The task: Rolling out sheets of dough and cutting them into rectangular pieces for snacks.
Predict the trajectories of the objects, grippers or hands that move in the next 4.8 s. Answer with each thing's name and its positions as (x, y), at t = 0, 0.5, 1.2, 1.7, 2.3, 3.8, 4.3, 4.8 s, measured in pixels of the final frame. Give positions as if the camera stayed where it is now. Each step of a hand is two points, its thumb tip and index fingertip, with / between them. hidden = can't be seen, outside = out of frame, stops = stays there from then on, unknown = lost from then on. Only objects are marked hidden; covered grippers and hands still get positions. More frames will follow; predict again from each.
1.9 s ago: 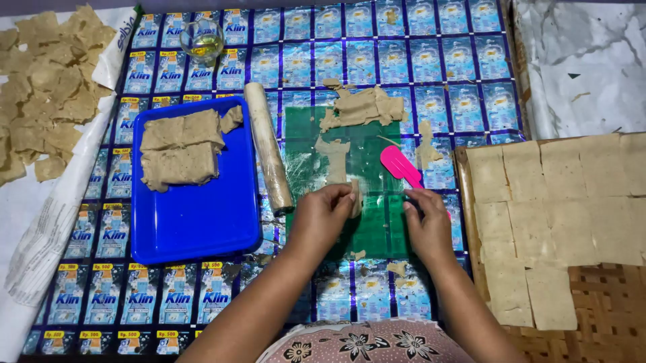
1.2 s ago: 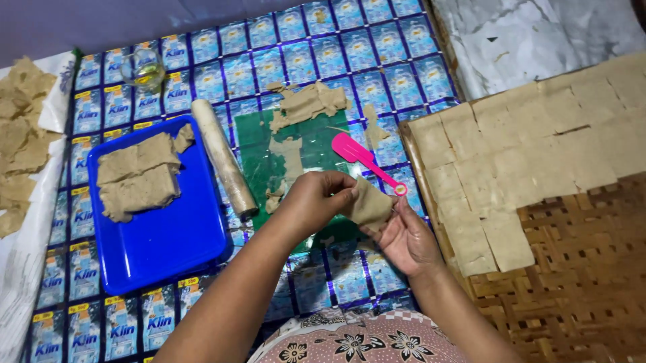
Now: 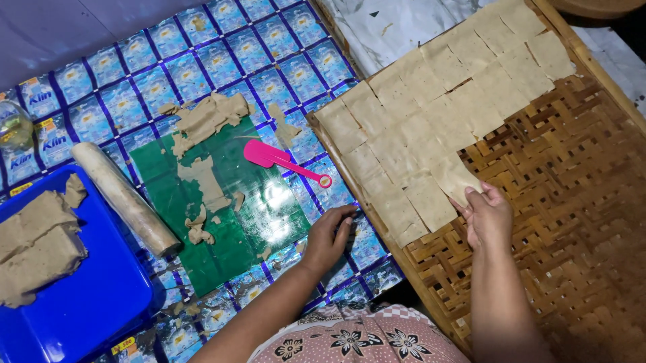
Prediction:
rectangular dough piece: (457, 178) (461, 183) (467, 195) stops
pink spatula: (285, 162) (285, 162) (285, 162) (285, 162) (284, 169) (223, 106) (218, 141) (225, 180)
large ragged dough sheet: (209, 119) (209, 119) (209, 119) (209, 119) (209, 119) (205, 127) (208, 156) (215, 148)
left hand: (348, 220)/(353, 208) (340, 211)/(349, 200) (268, 220)/(252, 199) (264, 224)/(249, 202) (265, 227)/(259, 204) (185, 145)/(151, 124) (186, 171)/(183, 152) (196, 166)/(193, 149)
right hand: (468, 189)/(476, 180) (464, 200)/(484, 182) (286, 206)/(265, 193) (277, 206)/(255, 194) (312, 191)/(296, 167) (249, 108)/(251, 108) (260, 139)/(243, 131) (262, 131)/(250, 114)

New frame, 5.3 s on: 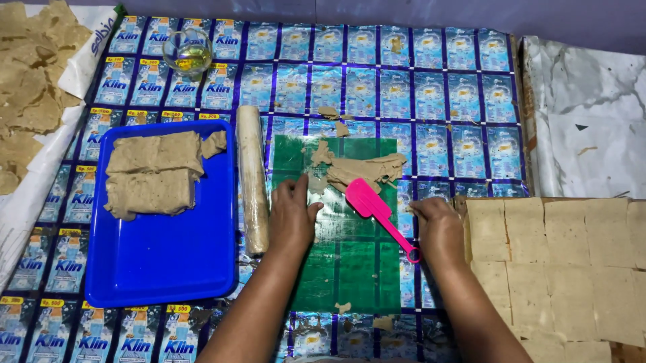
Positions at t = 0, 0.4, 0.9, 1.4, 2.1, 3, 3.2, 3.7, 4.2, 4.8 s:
pink spatula: (383, 218) (383, 218) (385, 216) (432, 166) (423, 206) stops
rolling pin: (252, 178) (252, 178) (252, 178) (252, 178) (252, 178) (314, 218) (356, 209) (358, 181) (354, 187) (357, 197)
large ragged dough sheet: (365, 169) (366, 174) (375, 177) (378, 190) (365, 194) (341, 257) stops
left hand: (320, 205)/(305, 175) (356, 183)/(354, 155) (353, 169)/(358, 152) (373, 227)/(376, 155) (363, 214)/(360, 169) (287, 254)/(277, 214) (337, 228)/(346, 192) (324, 153)/(318, 145) (324, 169)/(317, 142) (331, 195)/(320, 165)
right hand: (417, 210)/(413, 203) (383, 178)/(386, 160) (383, 230)/(391, 210) (422, 186)/(431, 157) (381, 210)/(369, 179) (405, 206)/(405, 174) (385, 183)/(394, 170) (390, 163)/(391, 146) (384, 173)/(395, 147) (383, 192)/(403, 164)

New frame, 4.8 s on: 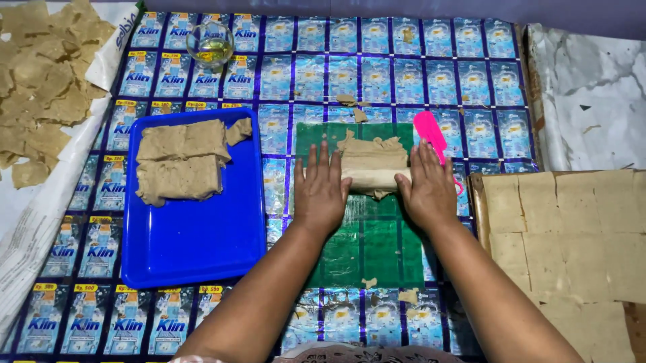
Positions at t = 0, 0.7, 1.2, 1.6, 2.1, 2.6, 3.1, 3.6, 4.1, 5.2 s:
rolling pin: (373, 179) (374, 177) (378, 197) (378, 208) (376, 184) (377, 221) (376, 186) (375, 183) (375, 216) (375, 207)
left hand: (348, 179)/(335, 151) (340, 157)/(330, 129) (345, 208)/(346, 178) (353, 210)/(344, 176) (343, 161)/(336, 134) (347, 233)/(340, 202) (348, 158)/(340, 129) (345, 164)/(335, 130) (346, 224)/(340, 197) (350, 198)/(345, 171)
right hand: (397, 175)/(415, 147) (397, 147)/(405, 116) (401, 209)/(406, 173) (399, 203)/(424, 172) (399, 156)/(408, 127) (404, 224)/(423, 191) (399, 153)/(404, 127) (392, 153)/(401, 125) (401, 209)/(406, 181) (395, 195)/(403, 166)

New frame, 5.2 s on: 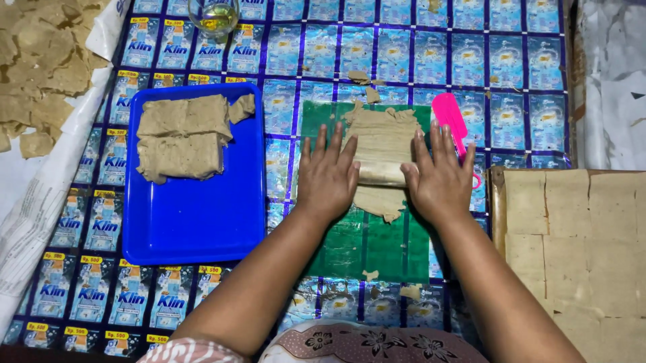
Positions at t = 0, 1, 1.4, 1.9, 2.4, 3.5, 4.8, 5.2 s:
rolling pin: (382, 173) (388, 169) (383, 178) (374, 197) (375, 199) (375, 169) (380, 206) (376, 158)
left hand: (357, 164)/(353, 136) (368, 134)/(356, 99) (363, 149)/(345, 117) (346, 211)/(342, 180) (356, 185)/(356, 155) (340, 142)/(336, 113) (347, 232)/(337, 197) (346, 129)/(333, 102)
right hand: (405, 164)/(415, 133) (265, 262)/(264, 266) (414, 147)/(415, 127) (400, 217)/(409, 173) (393, 214)/(423, 183) (418, 146)/(425, 114) (407, 232)/(428, 195) (405, 133)/(417, 105)

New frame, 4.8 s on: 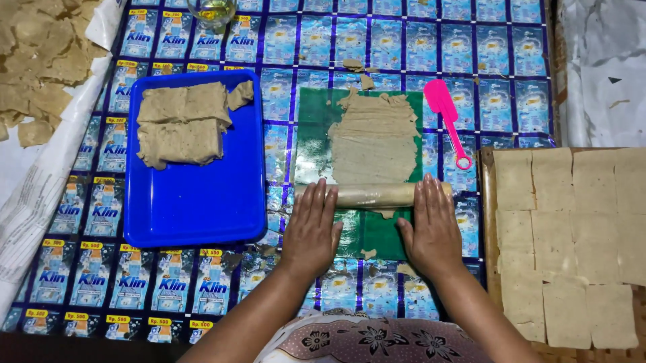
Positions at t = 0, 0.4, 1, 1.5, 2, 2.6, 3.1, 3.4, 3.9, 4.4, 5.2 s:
pink spatula: (449, 121) (449, 121) (449, 121) (449, 121) (449, 121) (449, 121) (449, 121) (449, 121) (447, 120) (444, 111) (451, 175)
rolling pin: (373, 196) (369, 149) (366, 142) (372, 180) (372, 134) (370, 157) (375, 161) (376, 176) (363, 196) (307, 129) (300, 128)
left hand: (342, 222)/(331, 187) (339, 120)/(326, 93) (337, 112)/(324, 78) (342, 202)/(334, 167) (348, 98)/(331, 67) (343, 158)/(336, 128) (345, 126)/(329, 97) (345, 164)/(338, 135) (342, 212)/(337, 184) (311, 183)/(285, 163) (310, 183)/(288, 160)
right hand: (400, 220)/(421, 184) (397, 124)/(409, 96) (389, 115)/(406, 82) (389, 209)/(416, 170) (391, 103)/(406, 73) (390, 158)/(408, 124) (406, 121)/(414, 98) (406, 165)/(420, 135) (435, 157)/(438, 144) (452, 120)/(450, 114) (448, 179)/(451, 174)

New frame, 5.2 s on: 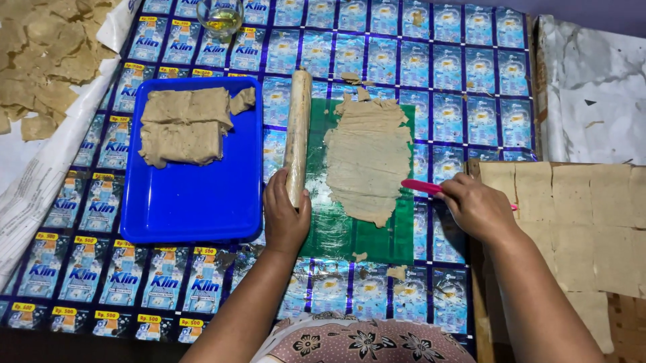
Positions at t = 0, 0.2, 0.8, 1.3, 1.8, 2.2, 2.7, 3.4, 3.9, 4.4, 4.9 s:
pink spatula: (444, 192) (447, 200) (436, 195) (414, 194) (378, 188) (352, 193) (413, 210) (404, 242) (455, 150) (432, 130) (393, 122)
right hand: (441, 194)/(444, 189) (443, 202)/(445, 196) (435, 199)/(439, 196) (416, 199)/(420, 196) (383, 197)/(388, 194) (361, 199)/(365, 197) (417, 212)/(424, 212) (410, 239)/(410, 235) (450, 156)/(454, 153) (432, 144)/(433, 140) (393, 138)/(400, 139)

